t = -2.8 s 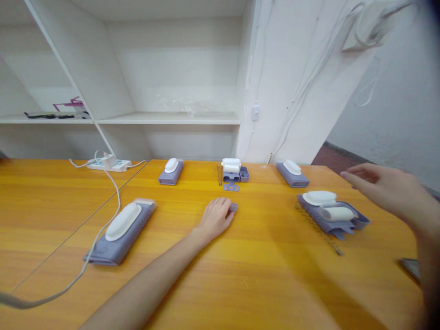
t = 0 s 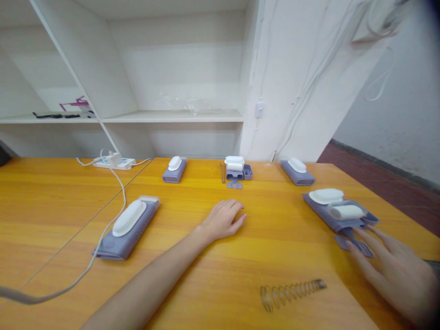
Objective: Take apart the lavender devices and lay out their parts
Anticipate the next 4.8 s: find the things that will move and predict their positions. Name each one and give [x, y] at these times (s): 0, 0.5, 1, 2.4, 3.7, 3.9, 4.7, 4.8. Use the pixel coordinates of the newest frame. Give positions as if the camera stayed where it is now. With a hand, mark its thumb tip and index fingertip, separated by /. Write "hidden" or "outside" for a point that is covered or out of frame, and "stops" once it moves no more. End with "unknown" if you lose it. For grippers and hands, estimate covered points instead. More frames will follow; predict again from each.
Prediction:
metal coil spring: [292, 292] [293, 274] [295, 257] [297, 195] [301, 206] stops
lavender device body: [298, 174] [298, 174] [298, 174] [298, 174] [287, 168] [294, 173] [290, 169] [287, 165]
white oval brush attachment: [298, 165] [298, 165] [298, 165] [298, 165] [291, 162] [293, 162] [291, 160] [288, 157]

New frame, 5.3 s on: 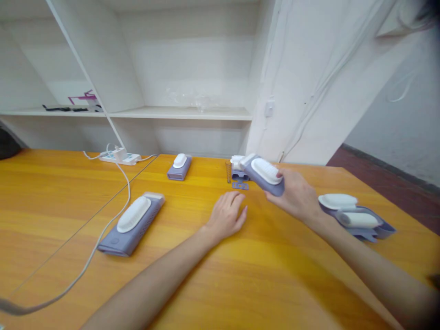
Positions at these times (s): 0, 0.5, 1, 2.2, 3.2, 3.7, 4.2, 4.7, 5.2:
lavender device body: [263, 177] [252, 217] [252, 215] [251, 236] [251, 238] [250, 216] [250, 208] [248, 207] [246, 206]
white oval brush attachment: [266, 170] [249, 207] [250, 204] [249, 218] [252, 222] [253, 205] [249, 200] [247, 199] [245, 198]
clear plastic roller cover: [245, 161] hidden hidden hidden hidden [267, 199] [272, 210] stops
left hand: [246, 210]/[246, 199] [244, 207]/[243, 197] [254, 215]/[245, 199] [256, 231]/[251, 200] [258, 237]/[262, 198] [249, 215]/[240, 192] [247, 221]/[239, 193] [246, 219]/[236, 193] [242, 216]/[234, 190]
right hand: [270, 191]/[277, 176] [256, 227]/[253, 206] [258, 225]/[259, 200] [266, 236]/[256, 214] [265, 219]/[258, 199] [265, 213]/[262, 198] [258, 220]/[263, 196] [255, 221]/[258, 198] [254, 222]/[256, 196]

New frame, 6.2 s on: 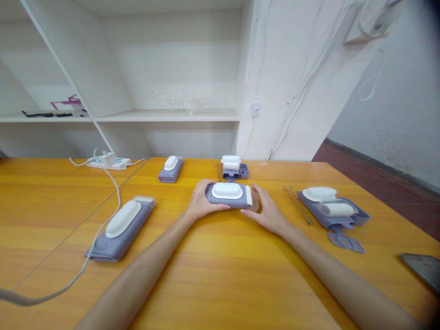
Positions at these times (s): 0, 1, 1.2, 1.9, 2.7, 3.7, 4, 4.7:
lavender device body: [228, 197] [231, 203] [229, 199] [224, 189] [224, 190] [225, 191] [228, 196] [231, 206]
white oval brush attachment: [227, 191] [231, 199] [229, 195] [222, 186] [223, 186] [224, 187] [227, 190] [231, 199]
clear plastic roller cover: [255, 201] hidden hidden [248, 206] [248, 206] [251, 197] [252, 195] [251, 193]
white lint roller: [249, 196] [256, 205] [255, 199] [258, 193] [249, 205] [252, 194] [253, 192] [253, 191]
left hand: [228, 207]/[217, 184] [230, 215]/[221, 188] [229, 212]/[219, 186] [225, 202]/[211, 181] [226, 201]/[212, 181] [227, 203]/[214, 183] [230, 207]/[218, 186] [231, 217]/[224, 192]
right hand: [245, 210]/[251, 186] [246, 216]/[254, 199] [247, 210]/[258, 193] [257, 200]/[257, 188] [250, 205]/[248, 199] [249, 204]/[249, 190] [251, 203]/[251, 188] [241, 219]/[243, 193]

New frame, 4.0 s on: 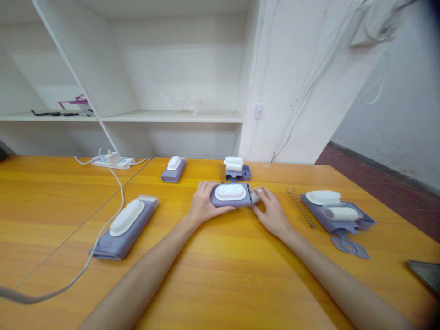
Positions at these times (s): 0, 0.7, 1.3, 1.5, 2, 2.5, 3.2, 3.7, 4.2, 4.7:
lavender device body: [231, 197] [234, 207] [232, 211] [234, 209] [234, 209] [231, 211] [231, 212] [230, 212] stops
white oval brush attachment: [230, 192] [234, 201] [230, 204] [231, 205] [230, 205] [227, 202] stops
left hand: [232, 208]/[221, 187] [234, 218]/[227, 193] [237, 219]/[231, 191] [241, 218]/[229, 190] [235, 209]/[230, 194] [233, 202]/[227, 198] [236, 209]/[233, 196] [234, 207]/[232, 197] [235, 205]/[233, 195] [232, 212]/[233, 199]
right hand: [254, 204]/[254, 190] [244, 221]/[246, 194] [237, 222]/[241, 197] [238, 220]/[239, 198] [236, 223]/[237, 202] [234, 224]/[240, 196] [236, 223]/[236, 201] stops

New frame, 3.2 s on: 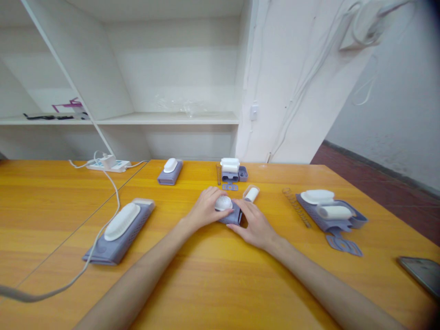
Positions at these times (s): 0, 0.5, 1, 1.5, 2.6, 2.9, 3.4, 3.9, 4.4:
white oval brush attachment: [223, 204] [222, 203] [222, 203] [221, 205] [222, 209] [222, 207] [218, 200] [202, 182] [206, 186]
left hand: [232, 211]/[229, 198] [230, 208]/[228, 199] [230, 206]/[228, 197] [228, 214]/[229, 201] [219, 223]/[228, 204] [219, 222]/[229, 205] [220, 209]/[230, 192] [208, 178]/[205, 179] [210, 187]/[207, 185]

